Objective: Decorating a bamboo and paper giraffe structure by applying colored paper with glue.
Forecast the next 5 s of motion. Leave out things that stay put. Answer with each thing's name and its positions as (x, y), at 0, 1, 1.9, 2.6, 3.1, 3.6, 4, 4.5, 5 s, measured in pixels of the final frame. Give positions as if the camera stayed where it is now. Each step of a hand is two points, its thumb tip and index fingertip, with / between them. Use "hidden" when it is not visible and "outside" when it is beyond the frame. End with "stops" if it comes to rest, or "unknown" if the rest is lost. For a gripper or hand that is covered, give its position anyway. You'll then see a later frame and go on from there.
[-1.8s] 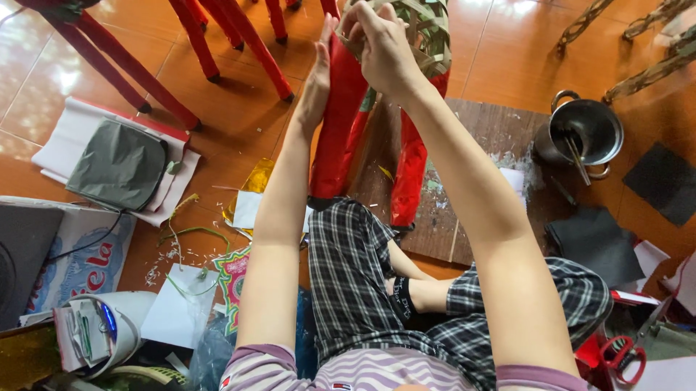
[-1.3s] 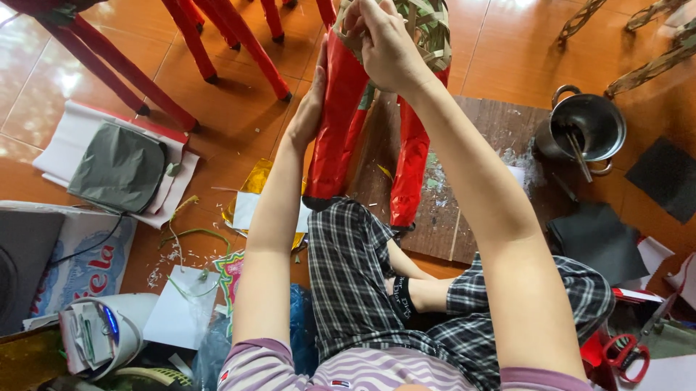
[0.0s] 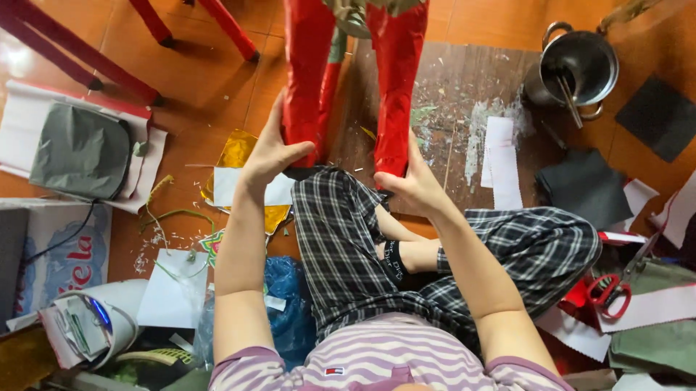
bamboo giraffe frame with red paper legs: (353, 43) (378, 49) stops
red and white paper strip: (571, 329) (571, 329) (653, 324) (390, 249) (451, 191) (412, 148) (462, 155) (485, 144) (470, 191)
left hand: (313, 147)/(292, 88) (338, 192)/(351, 182) (432, 219)/(440, 216) (405, 228)/(412, 222) (417, 218)/(429, 197) (448, 120)/(447, 104) (482, 113)/(485, 103) (483, 114)/(493, 95) (480, 167)/(476, 154)
right hand: (378, 178)/(400, 119) outside (626, 322)/(646, 319) (443, 228)/(436, 235) (502, 180)/(494, 189) (554, 143)/(546, 123) (540, 94)/(520, 98) (533, 103)/(522, 97) (478, 150)/(479, 133)

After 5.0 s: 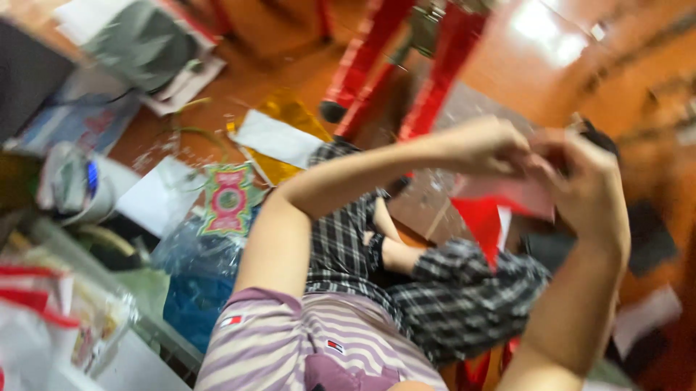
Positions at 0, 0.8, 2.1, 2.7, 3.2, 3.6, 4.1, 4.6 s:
red and white paper strip: (500, 201) (471, 214) (498, 184) (504, 174) (475, 170) (474, 170) (469, 173) (465, 171)
pair of wooden glue brushes: (586, 200) (586, 200) (586, 200) (586, 200) outside outside (647, 185) (516, 151)
left hand: (522, 178)/(522, 167) (483, 201)/(487, 197) (499, 176)/(504, 176) (442, 212)/(445, 195) (445, 209)/(447, 201) (445, 211)/(443, 204) (437, 210)/(437, 189) (438, 204)/(434, 195)
right hand: (529, 160)/(537, 146) (493, 189)/(492, 195) (519, 202)/(533, 177) (548, 151)/(580, 139) (630, 218)/(636, 215) (630, 203)/(630, 203) (583, 231)/(575, 227) (486, 194)/(496, 172)

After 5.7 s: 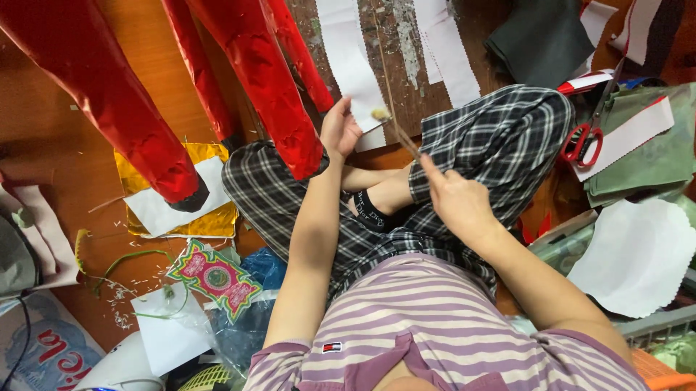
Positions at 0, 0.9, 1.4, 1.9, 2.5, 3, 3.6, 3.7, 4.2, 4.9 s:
bamboo giraffe frame with red paper legs: (174, 60) (174, 60) (174, 60) (174, 60) (174, 60) (174, 60) (138, 97) (162, 113) (162, 68) (151, 11)
red and white paper strip: (348, 54) (347, 38) (348, 46) (350, 52) (353, 68) (394, 56) (387, 85) (355, 79) (327, 56) (270, 5)
pair of wooden glue brushes: (407, 141) (420, 67) outside outside outside stops
left hand: (347, 96)/(361, 92) (351, 95)/(365, 91) (355, 103)/(365, 101) (357, 105)/(367, 103) (367, 117)/(365, 116) (374, 90)/(378, 74) (292, 189)/(288, 141) (262, 196)/(300, 159) (215, 87)/(242, 64) (156, 41)/(180, 16)
right hand: (429, 185)/(420, 156) (434, 99)/(437, 83) (382, 16)/outside (371, 7)/outside outside (424, 83)/(420, 78) (396, 84)/(383, 69) (357, 83)/(344, 68) (360, 58)/(352, 52) outside

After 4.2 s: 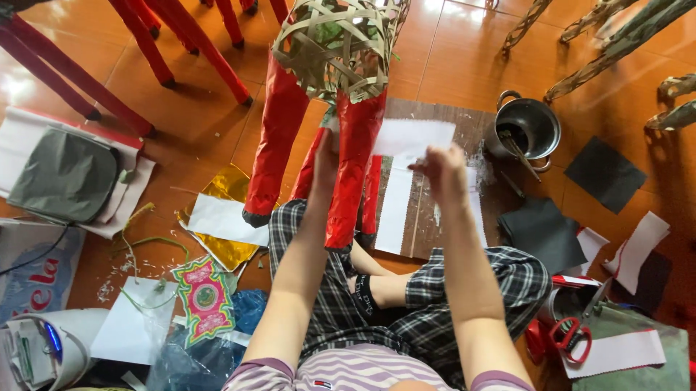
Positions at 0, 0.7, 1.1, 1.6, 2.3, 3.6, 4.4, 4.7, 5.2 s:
bamboo giraffe frame with red paper legs: (326, 98) (342, 73) (342, 73) (342, 73) (329, 71) (333, 76) (329, 78) (333, 77) (335, 84)
red and white paper strip: (411, 138) (389, 106) (389, 114) (397, 95) (351, 60) (386, 63) (374, 65) (375, 65) (379, 74)
left hand: (331, 129)/(354, 126) (319, 92)/(338, 89) (323, 102)/(342, 96) (341, 85)/(337, 69) (360, 84)/(362, 78) (380, 98)/(380, 54) (385, 96)/(395, 64) (386, 92)/(396, 63) (387, 108)/(400, 77)
right hand: (430, 147)/(426, 143) (427, 122)/(428, 122) (444, 146)/(418, 144) (399, 105)/(389, 95) (379, 92)/(385, 56) (399, 72)/(395, 82) (397, 62)/(401, 59) (412, 68)/(414, 58) (411, 64)/(398, 45)

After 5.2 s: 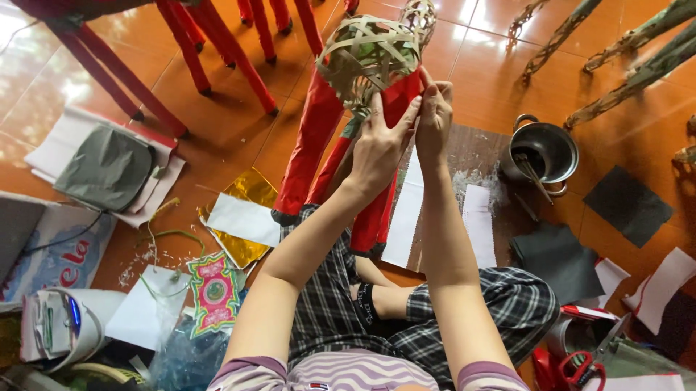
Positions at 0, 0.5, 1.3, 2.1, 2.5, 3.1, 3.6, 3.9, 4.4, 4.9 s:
red and white paper strip: (400, 96) (402, 89) (414, 101) stops
red and white paper strip: (407, 206) (407, 206) (407, 206) (424, 197) (424, 200) (429, 190) (423, 196) (418, 196) (421, 205) (425, 190)
pair of wooden glue brushes: (536, 180) (536, 180) (536, 180) (536, 180) (565, 168) (498, 183) (436, 189) (429, 256) (435, 272) (455, 174)
left hand: (406, 128)/(420, 99) (405, 194)/(372, 143) (359, 198)/(369, 175) (416, 238)/(422, 234) (416, 243)/(421, 239) (419, 237)/(425, 233) (413, 244)/(419, 239) (406, 238)/(411, 238) (404, 223)/(415, 228) (409, 225)/(419, 227)
right hand: (432, 87)/(419, 68) (386, 90)/(438, 37) (411, 207)/(419, 196) (471, 210)/(471, 209) (568, 186)/(567, 186) (518, 206)/(509, 194) (441, 214)/(446, 194) (435, 293)/(437, 269) (443, 315)/(444, 291) (457, 203)/(458, 187)

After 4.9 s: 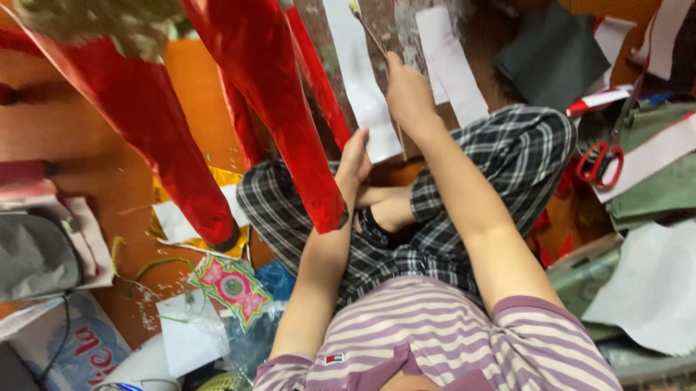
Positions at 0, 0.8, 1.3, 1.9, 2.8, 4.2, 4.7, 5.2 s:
bamboo giraffe frame with red paper legs: (190, 65) (190, 65) (190, 65) (190, 65) (190, 65) (190, 65) (190, 65) (204, 118)
red and white paper strip: (361, 76) (364, 88) (402, 104) (254, 273) (251, 55) (193, 9) (176, 10) outside
pair of wooden glue brushes: (376, 43) outside (499, 2) stops
left hand: (366, 127)/(378, 120) (376, 134)/(383, 127) (386, 117)/(403, 98) (201, 303)/(202, 272) (173, 95)/(165, 82) (202, 61)/(186, 47) (142, 40)/(138, 39) (108, 7)/outside
right hand: (398, 77)/(389, 56) outside (489, 83)/(449, 77) (395, 306)/(392, 298) (262, 56)/(254, 55) outside outside (171, 18)/outside

